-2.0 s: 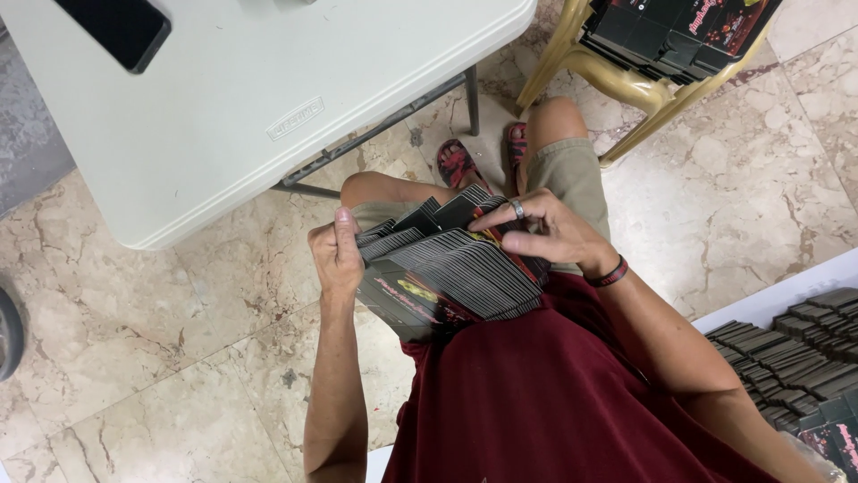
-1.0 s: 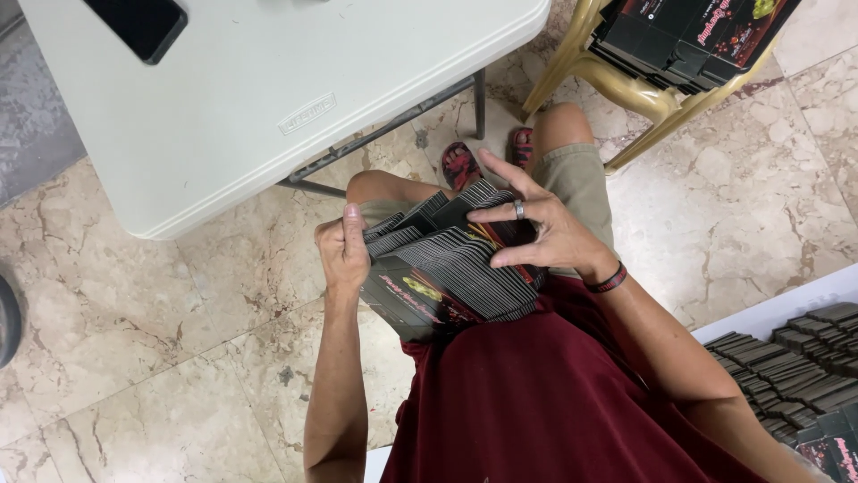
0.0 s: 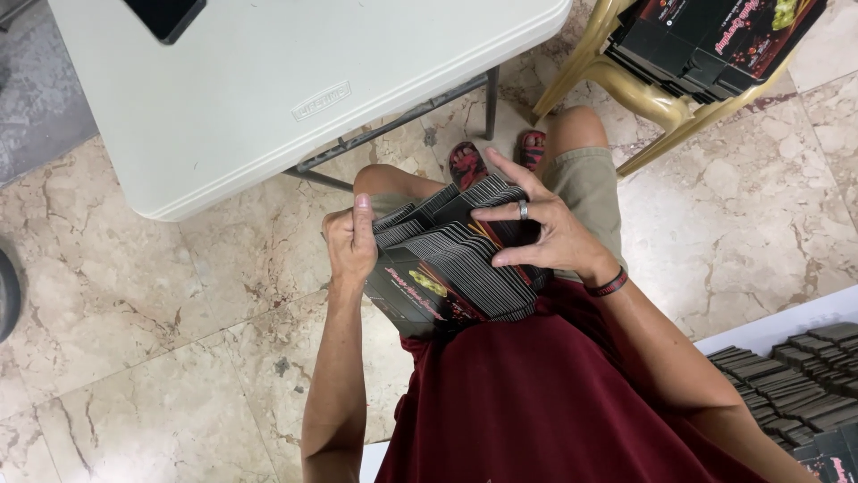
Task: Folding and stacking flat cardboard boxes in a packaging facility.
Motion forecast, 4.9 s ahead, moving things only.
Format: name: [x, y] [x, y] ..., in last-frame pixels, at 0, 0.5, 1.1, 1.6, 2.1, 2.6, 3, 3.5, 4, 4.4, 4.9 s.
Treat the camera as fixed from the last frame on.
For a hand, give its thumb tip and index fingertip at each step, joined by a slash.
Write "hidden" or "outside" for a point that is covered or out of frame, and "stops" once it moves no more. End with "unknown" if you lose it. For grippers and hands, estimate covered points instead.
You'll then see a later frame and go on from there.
right hand: [491, 266]/[476, 217] [492, 228]/[471, 220] [481, 263]/[470, 220] [478, 230]/[455, 226] [470, 268]/[456, 227] [467, 241]/[449, 233] [463, 271]/[453, 227] [468, 247]/[446, 241] [456, 273]/[447, 234] [456, 264]/[447, 234] [458, 254]/[442, 243]

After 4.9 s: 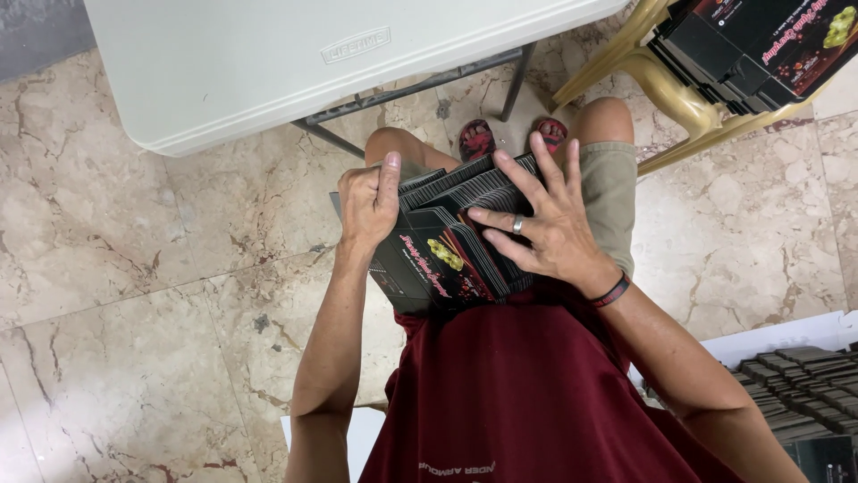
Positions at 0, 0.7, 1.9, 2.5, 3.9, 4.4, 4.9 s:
bundle of flat black printed boxes: [453, 237] [453, 234] [466, 207] [438, 195] outside outside outside
left hand: [390, 159]/[383, 206] [387, 159]/[395, 198] [425, 197]/[419, 146] [362, 191]/[375, 162] outside [364, 5]/outside outside
right hand: [482, 232]/[468, 218] [478, 235]/[472, 209] [549, 292]/[513, 275] outside outside outside outside

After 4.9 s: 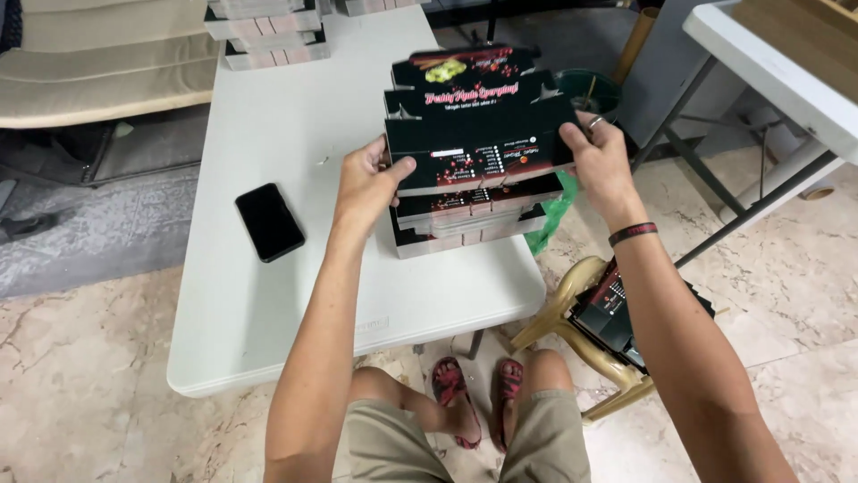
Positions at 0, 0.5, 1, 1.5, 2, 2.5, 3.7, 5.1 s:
bundle of flat black printed boxes: [476, 121] [476, 153] [473, 165] [470, 155] stops
bundle of flat black printed boxes: [630, 311] [630, 311] [630, 311] [630, 311] [651, 304] [650, 305] [650, 303] [675, 303]
left hand: [416, 162]/[404, 138] [435, 227]/[393, 199] [426, 235]/[393, 209] [520, 395]/[526, 387] [616, 318]/[596, 290] [608, 323]/[591, 291] [608, 318]/[591, 288] [633, 289]/[634, 269]
right hand: [567, 124]/[565, 114] [539, 207]/[568, 199] [551, 218]/[567, 202] [706, 328]/[726, 343] [672, 332]/[692, 348] [673, 329]/[696, 353] [683, 307]/[681, 321] [705, 322]/[734, 306]

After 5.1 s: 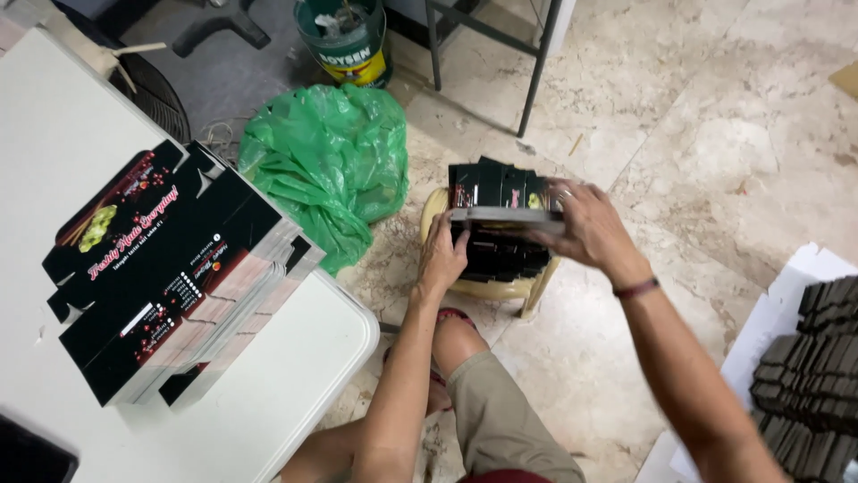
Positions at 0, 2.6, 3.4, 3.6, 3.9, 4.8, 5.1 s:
bundle of flat black printed boxes: [503, 228] [341, 316] [201, 378] [190, 472] [256, 448] outside outside
left hand: [466, 232]/[456, 210] outside [189, 439]/[163, 423] outside outside outside outside
right hand: [532, 237]/[547, 203] [402, 314]/[416, 279] [147, 425]/[195, 367] [185, 458]/[251, 416] [306, 411]/[365, 405] outside outside

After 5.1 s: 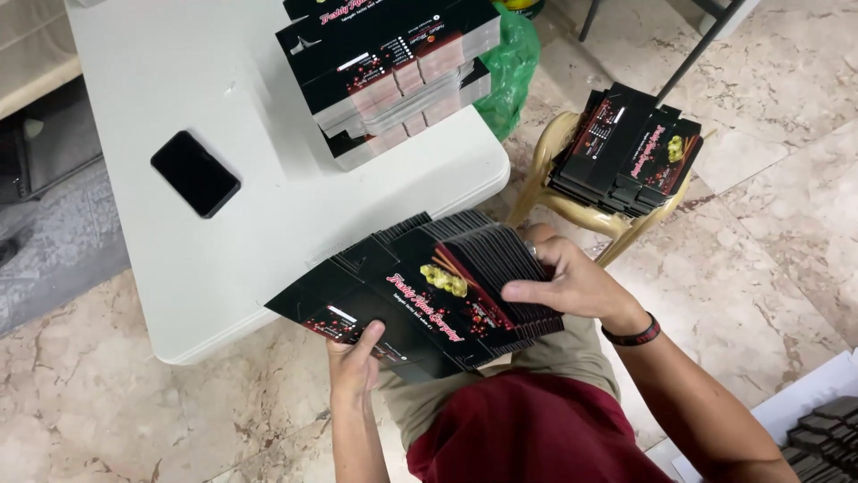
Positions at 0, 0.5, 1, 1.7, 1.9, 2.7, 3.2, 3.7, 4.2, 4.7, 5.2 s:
bundle of flat black printed boxes: [422, 295] [437, 316] [435, 303] [439, 309] [429, 310] [498, 338] [505, 270] [442, 134] [420, 115] [375, 20] [379, 24]
thin bunch of flat black printed boxes: hidden hidden hidden hidden hidden [660, 222] [621, 143] stops
left hand: [384, 321]/[365, 305] [386, 325]/[371, 301] [387, 326]/[367, 300] [387, 334]/[370, 308] [396, 334]/[378, 309] [461, 298]/[462, 295] [433, 274]/[437, 258] [300, 216]/[231, 182] [337, 205]/[325, 180] [296, 83]/[287, 73] [336, 123]/[301, 115]
right hand: [492, 289]/[510, 293] [502, 323]/[498, 316] [520, 271]/[493, 260] [496, 306]/[479, 270] [487, 276]/[463, 250] [690, 246]/[693, 242] [687, 156]/[665, 153] [496, 134]/[504, 117] [503, 124]/[497, 114] outside [471, 43]/[490, 21]

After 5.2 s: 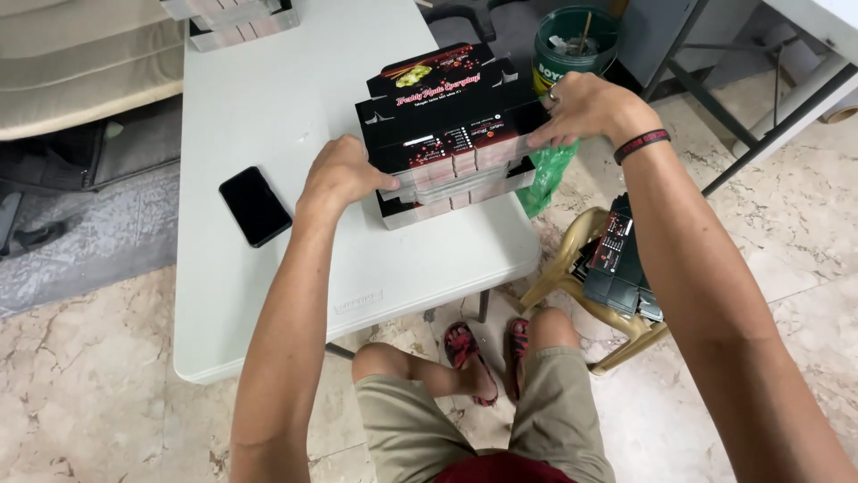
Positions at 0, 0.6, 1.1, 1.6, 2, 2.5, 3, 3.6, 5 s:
thin bunch of flat black printed boxes: [623, 262] [623, 262] [654, 257] hidden hidden hidden hidden hidden hidden
bundle of flat black printed boxes: hidden hidden hidden [660, 250] [658, 251] [662, 250] [663, 247] [684, 226] [647, 253]
left hand: [398, 187]/[370, 176] [399, 235]/[373, 231] [585, 333]/[584, 277] [609, 277]/[613, 240] [624, 270]/[602, 245] [625, 269]/[603, 245] [625, 269]/[600, 240] [635, 232]/[603, 203] [631, 252]/[615, 222]
right hand: [530, 144]/[548, 128] [601, 164]/[594, 128] [677, 278]/[699, 291] [681, 274]/[696, 296] [682, 270]/[701, 292] [686, 270]/[709, 290] [689, 266]/[711, 287] [725, 245]/[733, 261] [675, 243]/[714, 199]

